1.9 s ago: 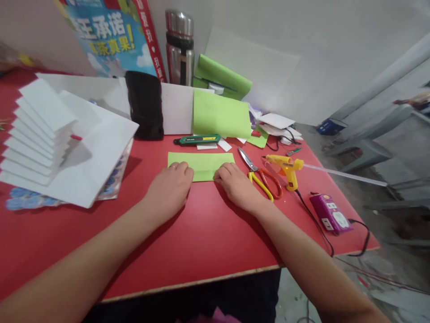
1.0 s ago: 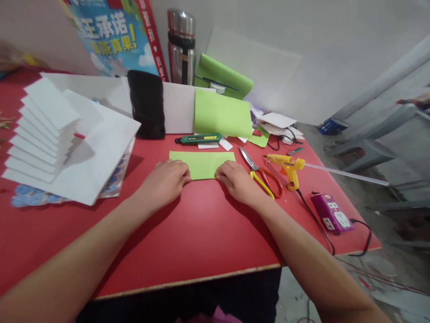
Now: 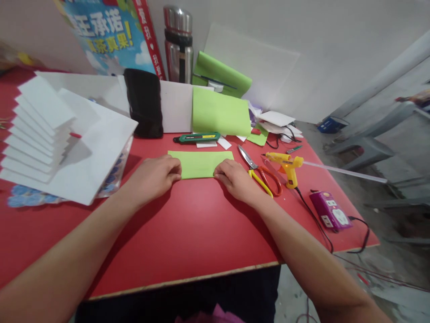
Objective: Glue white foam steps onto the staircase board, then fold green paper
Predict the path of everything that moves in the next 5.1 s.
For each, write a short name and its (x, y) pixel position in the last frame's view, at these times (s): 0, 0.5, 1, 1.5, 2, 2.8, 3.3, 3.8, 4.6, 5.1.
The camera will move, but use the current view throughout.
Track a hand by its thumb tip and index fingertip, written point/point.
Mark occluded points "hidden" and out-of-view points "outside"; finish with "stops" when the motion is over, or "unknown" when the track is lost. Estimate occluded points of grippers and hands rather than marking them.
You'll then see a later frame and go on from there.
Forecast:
left hand: (178, 175)/(176, 179) (179, 175)/(172, 177) (175, 181)/(181, 187) (183, 183)/(188, 186) (198, 179)/(203, 180) (198, 176)/(200, 177) (193, 181)/(196, 184) (192, 185)/(196, 181) (197, 187)/(208, 176) (197, 186)/(210, 177)

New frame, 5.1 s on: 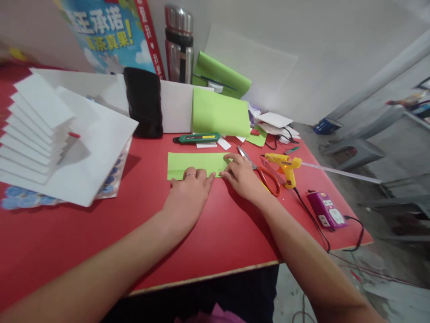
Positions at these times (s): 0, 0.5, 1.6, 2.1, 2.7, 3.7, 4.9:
left hand: (198, 187)/(210, 177) (199, 187)/(214, 176) (198, 187)/(218, 175) (200, 186)/(210, 180) (191, 187)/(200, 180) (178, 178)/(183, 186) (180, 173)/(180, 180)
right hand: (221, 172)/(224, 177) (225, 172)/(230, 177) (232, 170)/(233, 173) (226, 192)/(216, 176) (215, 195)/(215, 178) (223, 176)/(221, 182) (220, 173)/(219, 177)

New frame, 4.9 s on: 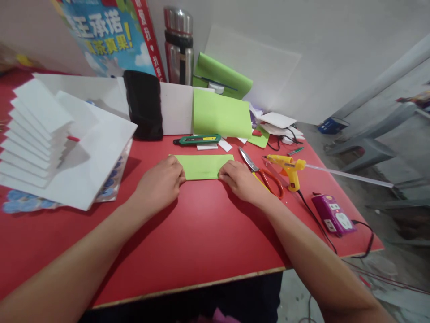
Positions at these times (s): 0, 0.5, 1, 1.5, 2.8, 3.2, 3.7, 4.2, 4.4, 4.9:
left hand: (180, 175)/(180, 182) (175, 175)/(178, 180) (176, 183)/(182, 189) (182, 189)/(191, 181) (187, 190)/(209, 178) (187, 192)/(209, 178) (188, 191)/(212, 177) (193, 191)/(213, 178) (193, 190)/(211, 179) (190, 193)/(212, 177)
right hand: (221, 175)/(220, 180) (221, 174)/(222, 177) (225, 174)/(222, 178) (227, 183)/(223, 185) (226, 177)/(229, 181) (228, 175)/(229, 179) (229, 174)/(230, 176) (228, 186)/(220, 183) (225, 192)/(215, 180) (230, 191)/(229, 179)

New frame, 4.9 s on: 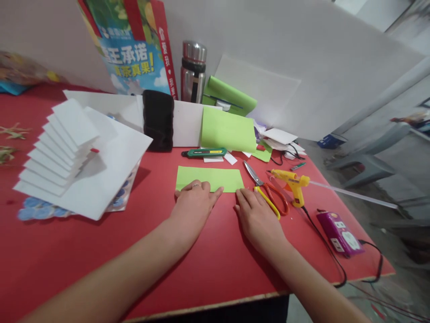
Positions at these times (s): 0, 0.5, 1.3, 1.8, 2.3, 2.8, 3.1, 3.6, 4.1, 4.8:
right hand: (236, 204)/(235, 192) (252, 193)/(250, 184) (284, 276)/(277, 250) (283, 239)/(269, 227) (233, 195)/(226, 197) (233, 194)/(229, 198) (233, 193)/(229, 197) (235, 192)/(229, 193) (227, 191)/(227, 193) (228, 188)/(227, 192)

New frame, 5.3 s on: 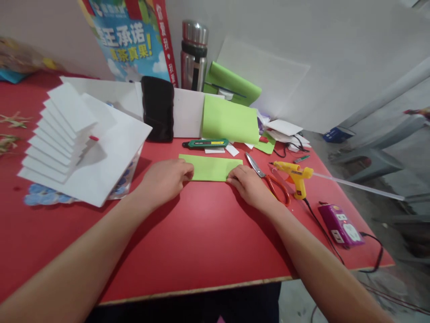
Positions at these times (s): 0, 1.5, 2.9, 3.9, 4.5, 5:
right hand: (229, 178)/(229, 182) (237, 181)/(232, 186) (238, 180)/(231, 182) (235, 178)/(230, 181) (231, 178)/(230, 181) (232, 176)/(233, 180)

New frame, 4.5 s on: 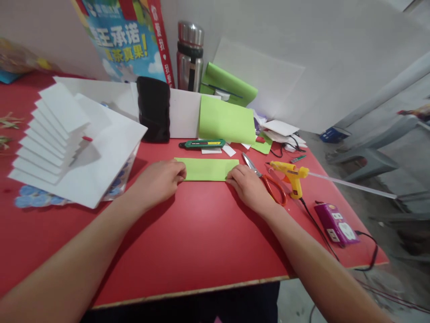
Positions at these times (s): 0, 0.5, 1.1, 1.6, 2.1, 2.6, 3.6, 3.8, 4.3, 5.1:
left hand: (178, 176)/(180, 182) (178, 176)/(181, 181) (178, 181)/(183, 191) (190, 187)/(206, 177) (191, 187)/(204, 179) (192, 187)/(203, 181) (184, 180)/(186, 187) (185, 181)/(187, 185) (181, 178)/(184, 185) (183, 179)/(189, 184)
right hand: (227, 178)/(227, 182) (228, 177)/(229, 180) (228, 176)/(230, 179) (231, 176)/(230, 180) (233, 185)/(230, 187) (234, 185)/(230, 187) (236, 181)/(230, 182) (237, 180)/(230, 182) (238, 179)/(230, 182) (234, 177)/(232, 181)

